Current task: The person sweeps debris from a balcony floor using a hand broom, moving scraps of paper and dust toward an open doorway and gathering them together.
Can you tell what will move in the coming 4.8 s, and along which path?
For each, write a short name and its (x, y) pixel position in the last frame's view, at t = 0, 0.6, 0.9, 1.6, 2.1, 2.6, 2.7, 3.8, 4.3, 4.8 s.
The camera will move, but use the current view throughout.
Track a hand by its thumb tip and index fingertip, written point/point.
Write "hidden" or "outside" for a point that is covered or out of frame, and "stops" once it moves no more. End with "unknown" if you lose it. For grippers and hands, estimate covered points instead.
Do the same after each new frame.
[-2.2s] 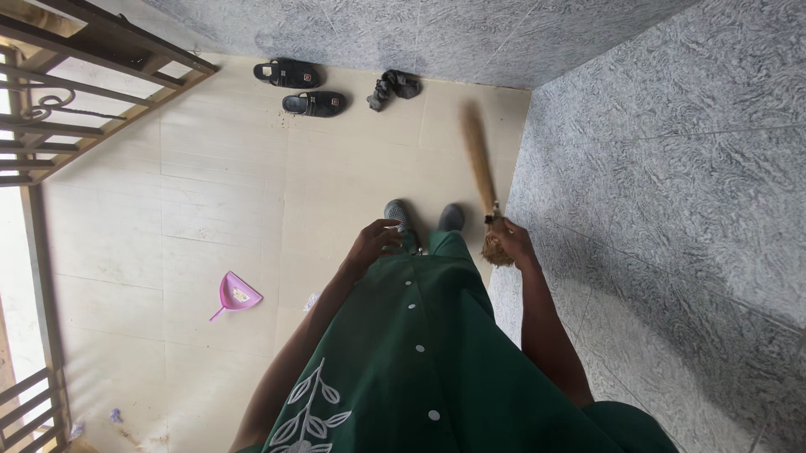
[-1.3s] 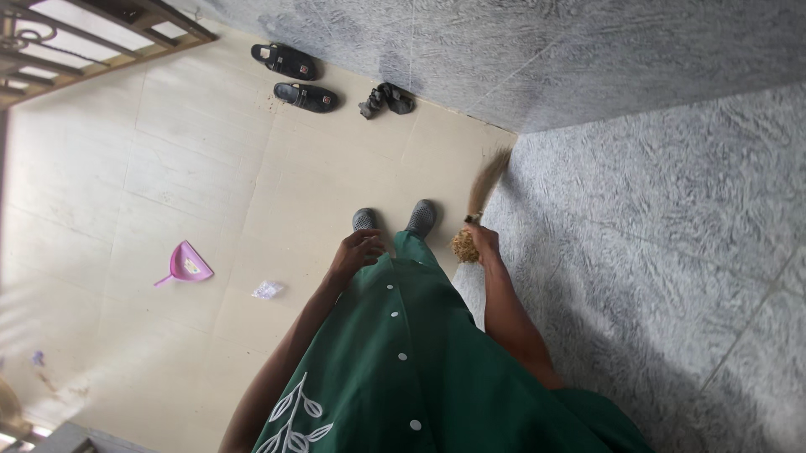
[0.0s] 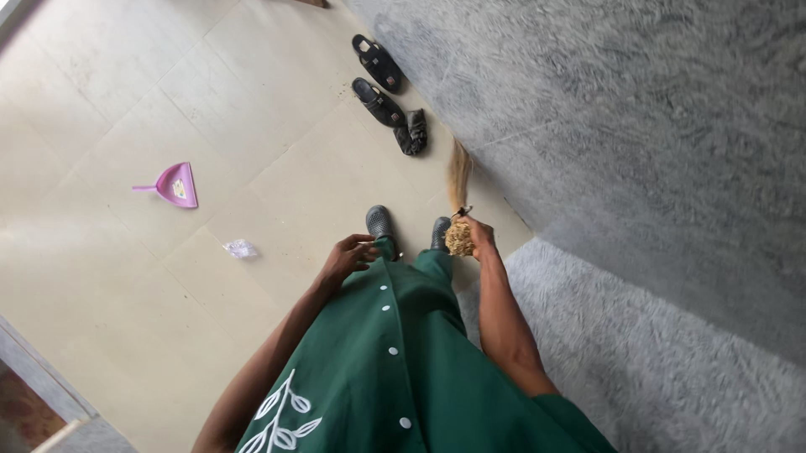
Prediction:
straw hand broom: (458, 199) (465, 197) (422, 204) (423, 217) (389, 223) (372, 225) (344, 219) (390, 221) (402, 261) (414, 229)
left hand: (367, 242)/(372, 239) (401, 262)/(405, 257) (405, 273)/(409, 267) (398, 276)/(402, 269) (372, 264)/(378, 257) (334, 264)/(339, 256) (329, 264)/(334, 256) (397, 294)/(394, 285) (427, 322)/(423, 314) (447, 316)/(440, 311)
right hand: (460, 219)/(456, 222) (468, 216)/(466, 221) (458, 225)/(455, 213) (454, 241)/(450, 238) (423, 241)/(421, 239) (387, 225)/(389, 236) (373, 223)/(372, 235) (407, 214)/(416, 221) (425, 251)/(431, 251) (423, 221)/(429, 220)

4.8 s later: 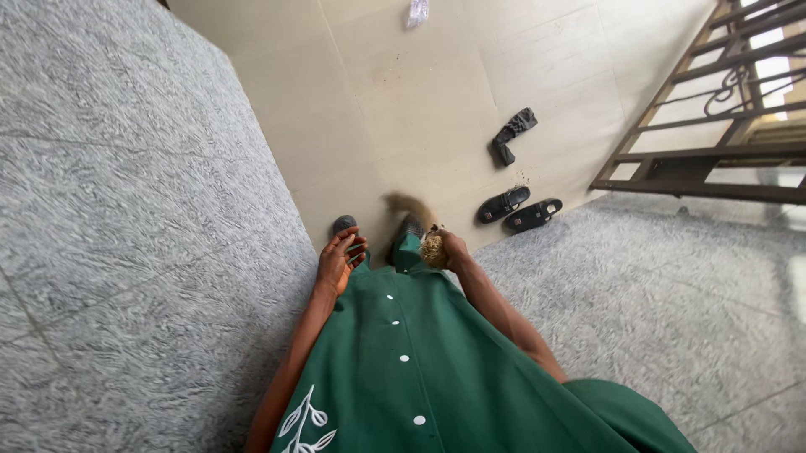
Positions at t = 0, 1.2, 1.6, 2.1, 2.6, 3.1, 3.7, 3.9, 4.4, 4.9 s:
straw hand broom: (426, 223) (423, 209) (407, 187) (412, 168) (374, 173) (341, 176) (358, 151) (340, 171) (378, 134) (400, 118)
left hand: (350, 237)/(356, 231) (369, 238)/(374, 234) (349, 224)/(356, 219) (318, 203)/(325, 199) (300, 192)/(309, 189) (303, 191)/(312, 190) (295, 192)/(305, 192) (301, 188)/(311, 188) (299, 175)/(307, 173) (320, 157)/(327, 155)
right hand: (432, 235)/(428, 239) (438, 214)/(432, 222) (420, 216)/(416, 217) (405, 192)/(403, 196) (391, 183)/(383, 190) (365, 196)/(364, 200) (366, 189)/(368, 184) (366, 186)/(362, 188) (380, 170)/(380, 170) (403, 138)/(399, 145)

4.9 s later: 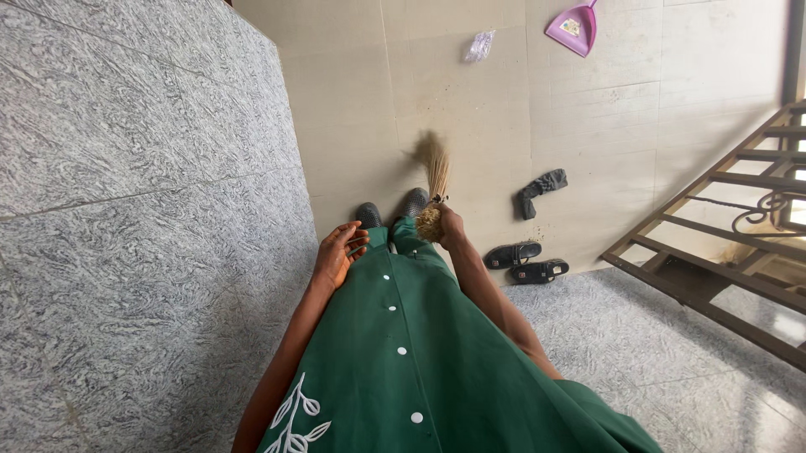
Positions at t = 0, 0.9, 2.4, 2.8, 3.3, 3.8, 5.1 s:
straw hand broom: (436, 186) (402, 169) (374, 136) (391, 137) (377, 130) (369, 118) (423, 75)
left hand: (351, 228)/(358, 225) (352, 215)/(359, 212) (311, 142)/(320, 143) (298, 149)/(308, 148) (309, 145)/(318, 146) (332, 124)/(341, 124) (369, 55)/(377, 56)
right hand: (434, 206)/(428, 211) (411, 207)/(409, 201) (383, 171)/(382, 173) (385, 162)/(381, 165) (387, 150)/(383, 157) (390, 143)/(387, 142) (420, 80)/(415, 94)

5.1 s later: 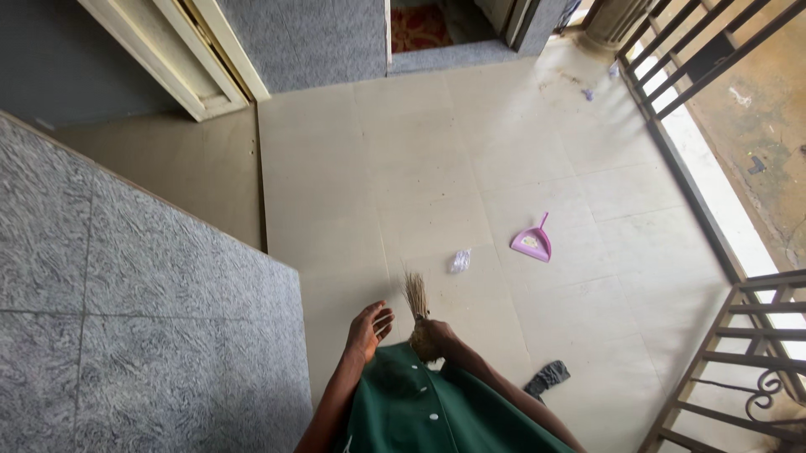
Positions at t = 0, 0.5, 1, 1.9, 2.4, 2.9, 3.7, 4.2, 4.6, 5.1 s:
straw hand broom: (419, 313) (417, 328) (423, 316) (419, 306) (421, 297) (395, 282) (392, 270) (365, 271) (377, 249) (395, 232)
left hand: (378, 306)/(383, 304) (378, 319)/(384, 318) (362, 350)/(368, 349) (362, 346)/(368, 345) (341, 315)/(348, 313) (336, 284)/(343, 284) (314, 282)/(322, 282) (314, 275)/(322, 276) (314, 265)/(321, 265) (321, 237)/(328, 238)
right hand: (417, 318)/(414, 327) (416, 335)/(417, 345) (433, 324)/(428, 332) (414, 338)/(416, 332) (414, 313)/(411, 317) (401, 298)/(394, 305) (390, 284)/(388, 291) (383, 281)/(378, 288) (381, 271)/(378, 274) (395, 241)/(390, 250)

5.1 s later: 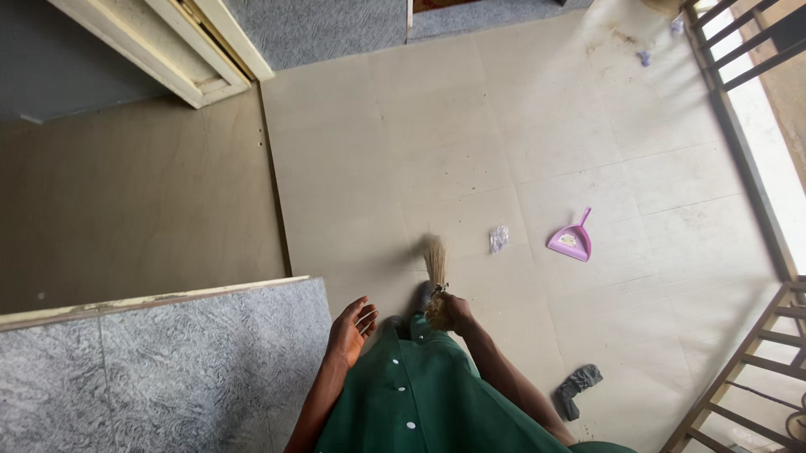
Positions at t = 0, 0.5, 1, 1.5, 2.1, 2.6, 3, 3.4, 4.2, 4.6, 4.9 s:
straw hand broom: (437, 278) (399, 279) (433, 258) (450, 247) (427, 225) (411, 215) (392, 203) (428, 187) (444, 167) (424, 178) (441, 171)
left hand: (360, 304)/(367, 299) (376, 287)/(382, 283) (372, 290)/(377, 286) (371, 267)/(376, 265) (357, 233)/(363, 232) (336, 218)/(344, 218) (349, 214)/(356, 214) (347, 193)/(352, 193) (375, 176)/(381, 175) stops
right hand: (438, 290)/(432, 298) (421, 288)/(417, 295) (439, 289)/(437, 291) (447, 267)/(442, 268) (422, 243)/(416, 243) (410, 229)/(404, 233) (396, 226)/(394, 226) (418, 200)/(416, 206) (429, 189)/(427, 194) (430, 192)/(427, 199) (431, 202)/(432, 205)

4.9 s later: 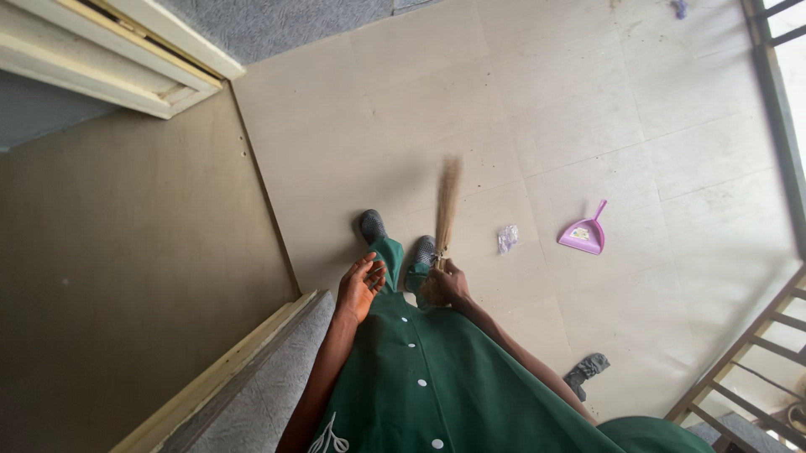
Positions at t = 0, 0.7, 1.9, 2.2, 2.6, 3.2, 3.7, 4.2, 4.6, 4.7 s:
straw hand broom: (443, 232) (445, 211) (374, 202) (414, 182) (369, 188) (374, 174) (416, 145) (401, 143) (390, 132) (381, 130)
left hand: (370, 265)/(374, 256) (360, 242)/(364, 233) (316, 180)/(323, 178) (297, 175)/(305, 172) (313, 180)/(320, 177) (317, 176)/(325, 173) (327, 152)/(333, 150) (337, 146)/(343, 143) (344, 123)/(350, 122) (346, 120)/(352, 119)
right hand: (433, 270)/(435, 269) (432, 243)/(433, 242) (388, 215)/(383, 219) (403, 195)/(400, 198) (385, 205)/(382, 210) (383, 200)/(380, 202) (407, 169)/(406, 173) (406, 158)/(403, 169) (399, 153)/(397, 157) (398, 151)/(395, 156)

